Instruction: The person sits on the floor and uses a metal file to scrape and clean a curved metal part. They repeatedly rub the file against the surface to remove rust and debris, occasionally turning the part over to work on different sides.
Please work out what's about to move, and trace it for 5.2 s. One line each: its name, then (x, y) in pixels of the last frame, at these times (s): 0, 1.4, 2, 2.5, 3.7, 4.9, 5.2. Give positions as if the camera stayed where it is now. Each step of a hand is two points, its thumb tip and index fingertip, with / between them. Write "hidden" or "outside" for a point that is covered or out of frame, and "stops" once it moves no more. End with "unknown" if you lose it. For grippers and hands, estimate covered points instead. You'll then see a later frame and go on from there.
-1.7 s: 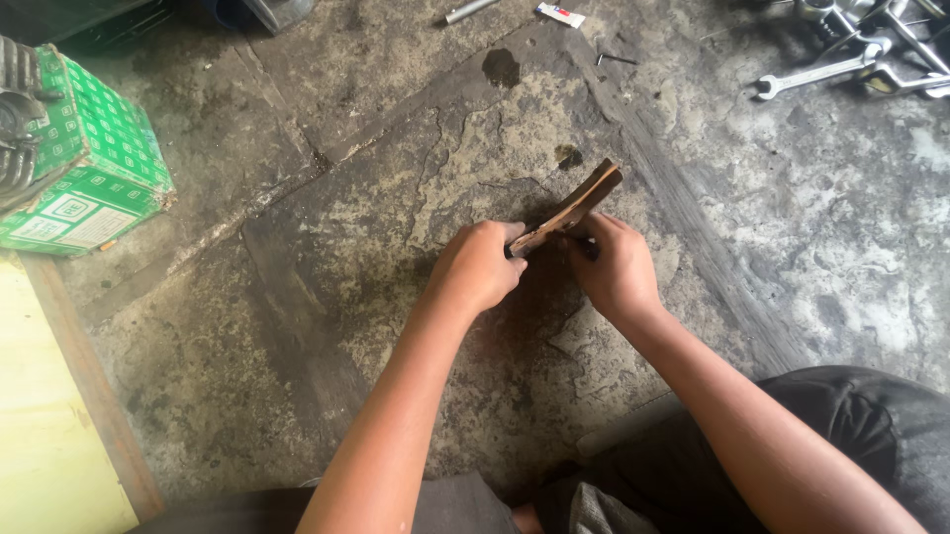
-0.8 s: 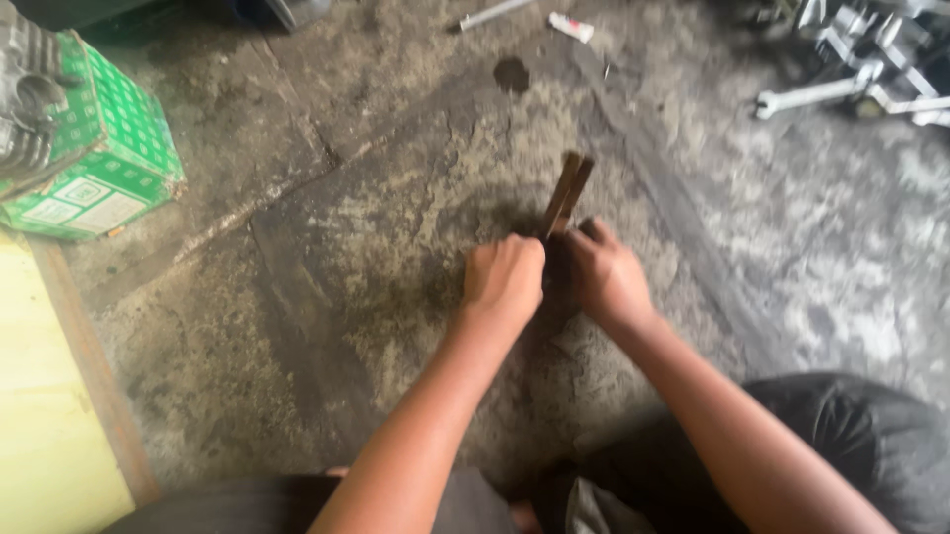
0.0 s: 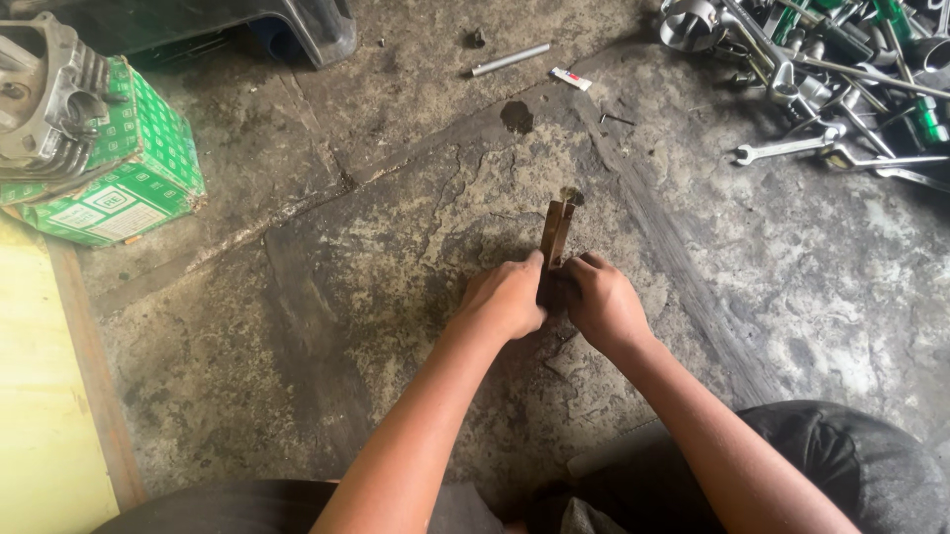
curved rusty metal part: (554, 249) (565, 257) stops
small dark metal file: hidden (562, 301) (582, 286) (577, 293) (598, 276) (580, 305) (579, 305)
left hand: (534, 314)/(531, 273) (525, 288)/(545, 261) (535, 312)/(546, 269) (539, 303)/(539, 290) (522, 322)/(541, 288) (511, 319)/(548, 288) (521, 301)/(543, 290)
right hand: (560, 287)/(555, 272) (559, 313)/(556, 298) (580, 277)/(581, 281) (563, 299)/(565, 290) (586, 285)/(591, 273) (576, 318)/(562, 308) (575, 316)/(565, 305)

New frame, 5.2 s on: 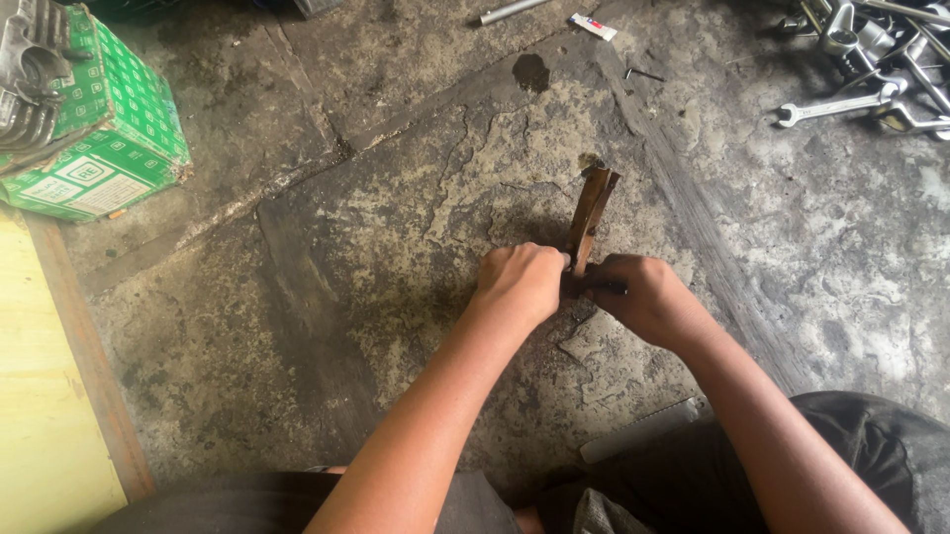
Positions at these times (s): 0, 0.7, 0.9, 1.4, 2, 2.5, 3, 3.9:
small dark metal file: (598, 286) (619, 296) (627, 273) stops
silver saw blade: (640, 430) (640, 430) (640, 430) (624, 390) (608, 346) (640, 340) (618, 280) (593, 285)
left hand: (533, 280)/(556, 267) (562, 287)/(557, 287) (554, 281)/(550, 286) (563, 278)/(561, 287) (564, 278)/(557, 284) (547, 274)/(543, 276) (546, 262)/(548, 273) (552, 265)/(553, 276)
right hand: (592, 296)/(581, 284) (598, 302)/(595, 293) (657, 323)/(663, 318) (629, 402)/(614, 380) (632, 360)/(634, 340) (632, 358)/(628, 342) (617, 309)/(618, 278) (599, 297)/(593, 288)

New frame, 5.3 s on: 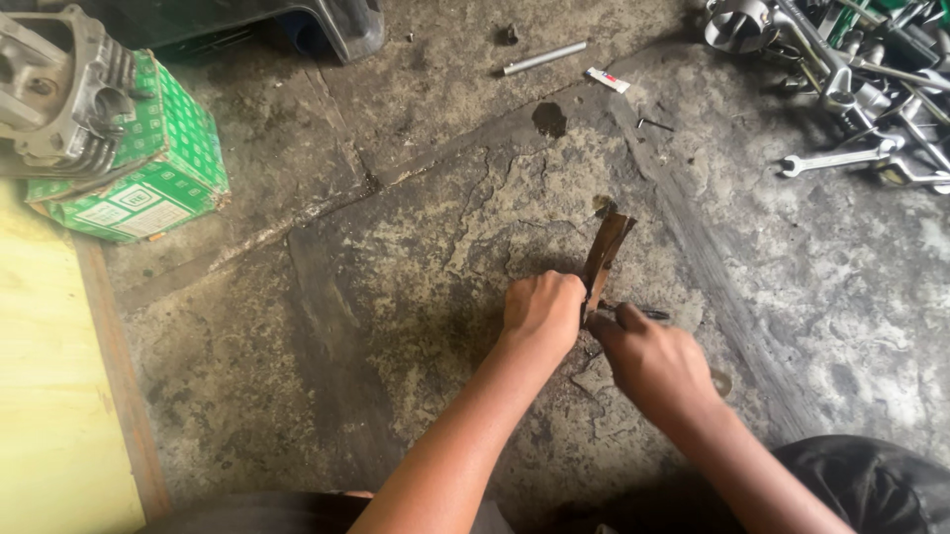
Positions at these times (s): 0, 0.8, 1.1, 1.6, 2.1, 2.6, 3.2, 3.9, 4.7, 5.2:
silver saw blade: (597, 320) (607, 317) (605, 318) (603, 315) (600, 315) (598, 309) (595, 314) (641, 418) (664, 436) (664, 436)
left hand: (563, 298)/(562, 307) (564, 298)/(564, 308) (560, 297)/(564, 306) (558, 296)/(560, 306) (559, 293)/(565, 300) (557, 292)/(566, 298) (555, 294)/(568, 303) (560, 302)/(555, 307) (605, 303)/(573, 315) (585, 326)/(575, 314)
right hand: (614, 327)/(586, 313) (613, 336)/(606, 322) (617, 333)/(612, 316) (610, 323)/(608, 323) (606, 327)/(602, 326) (607, 322)/(605, 320) (604, 324)/(605, 326) (628, 400)/(620, 400) (633, 311)/(638, 290) (631, 316)/(631, 320)

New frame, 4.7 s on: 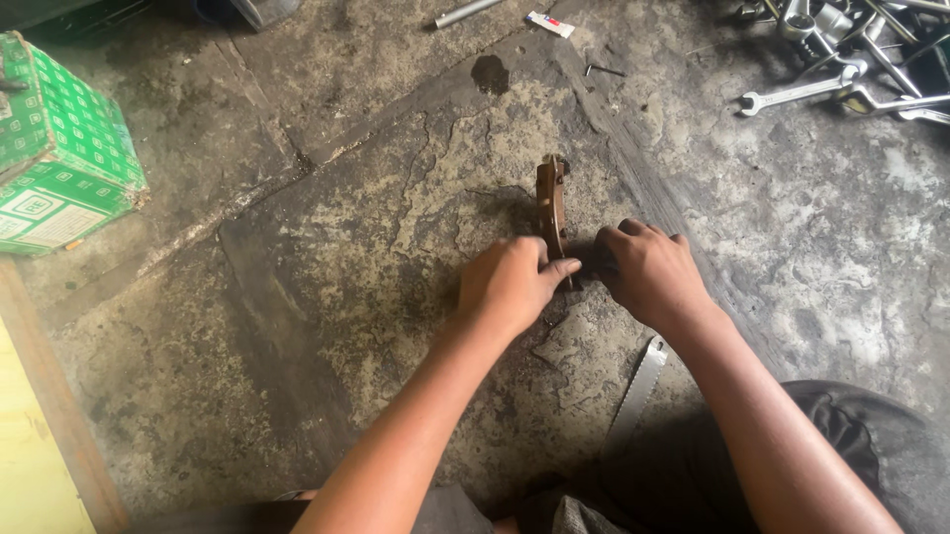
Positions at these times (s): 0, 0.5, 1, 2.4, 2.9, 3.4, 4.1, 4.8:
curved rusty metal part: (552, 220) (565, 246) (554, 245) (566, 245) (564, 241) (563, 242) (580, 237) (555, 258)
small dark metal file: (597, 267) (596, 274) (590, 290) (561, 323) (578, 307) (621, 277) (607, 257) (618, 250)
left hand: (568, 270)/(537, 285) (553, 294)/(543, 282) (550, 286)/(556, 279) (561, 287)/(560, 270) (563, 281)/(561, 269) (555, 293)/(553, 269) (549, 280)/(543, 286) (535, 273)/(528, 181)
right hand: (600, 274)/(604, 251) (597, 280)/(599, 284) (582, 299)/(594, 296) (577, 303)/(586, 299) (581, 293)/(588, 289) (614, 280)/(631, 280) (606, 273)/(609, 263) (608, 267)/(620, 265)

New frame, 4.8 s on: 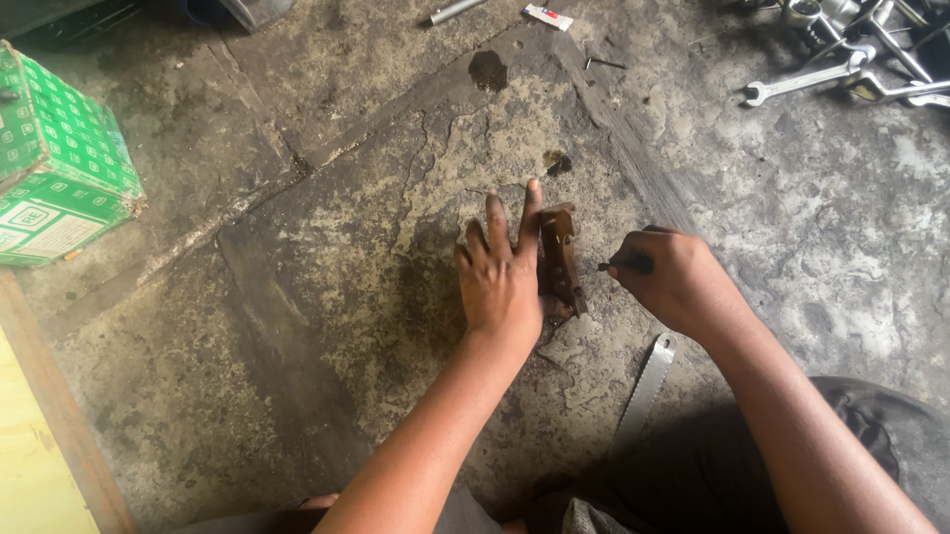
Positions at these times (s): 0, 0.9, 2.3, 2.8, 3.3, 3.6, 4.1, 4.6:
curved rusty metal part: (558, 263) (573, 292) (611, 332) (534, 358) (534, 358) (534, 358) (534, 358) (509, 326)
small dark metal file: (625, 264) (611, 256) (653, 279) (626, 276) (591, 302) (578, 317) (564, 330) (544, 350)
left hand: (537, 277)/(529, 185) (580, 293)/(503, 201) (588, 323)/(553, 239) (531, 304)/(500, 220) (533, 252)/(527, 293) (505, 231)/(515, 279) (543, 211)/(542, 247) (521, 277)/(505, 240)
right hand: (612, 271)/(624, 268) (580, 254)/(564, 236) (648, 237)/(635, 241) (622, 278)/(610, 269) (571, 311)/(583, 296) (567, 331)/(560, 318) (549, 346)/(536, 332) (542, 364)/(528, 351)

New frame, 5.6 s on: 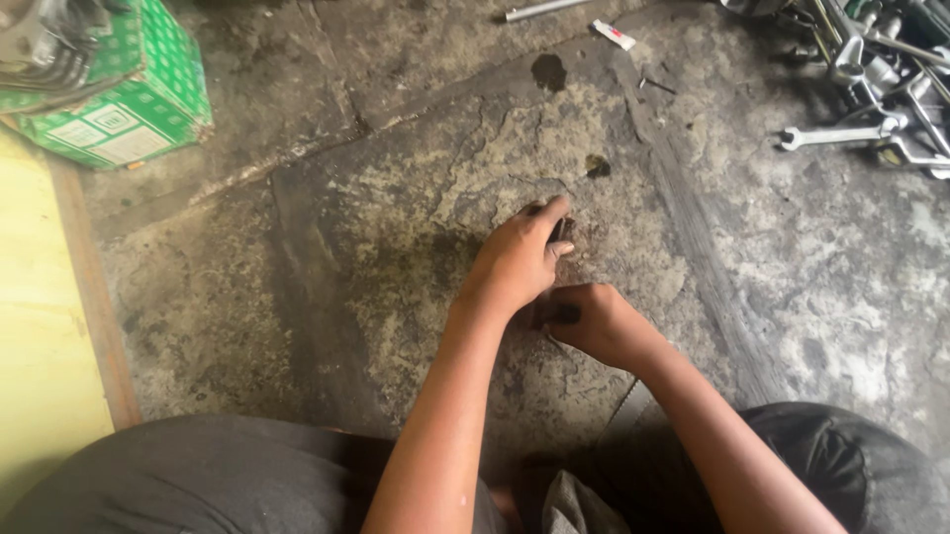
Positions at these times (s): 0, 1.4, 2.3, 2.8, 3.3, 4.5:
curved rusty metal part: (546, 289) (541, 282) (542, 283) (553, 267) (547, 279) (552, 283)
small dark metal file: (563, 313) (566, 311) (574, 307) (611, 264) (574, 288) (583, 311)
left hand: (553, 245)/(563, 198) (560, 235)/(555, 196) (564, 236)/(553, 201) (561, 219)/(548, 197) (562, 217)/(547, 188) (562, 215)/(547, 183)
right hand: (549, 332)/(537, 314) (557, 328)/(556, 311) (560, 326)/(562, 316) (594, 268)/(598, 261) (563, 295)/(564, 284) (567, 323)/(556, 312)

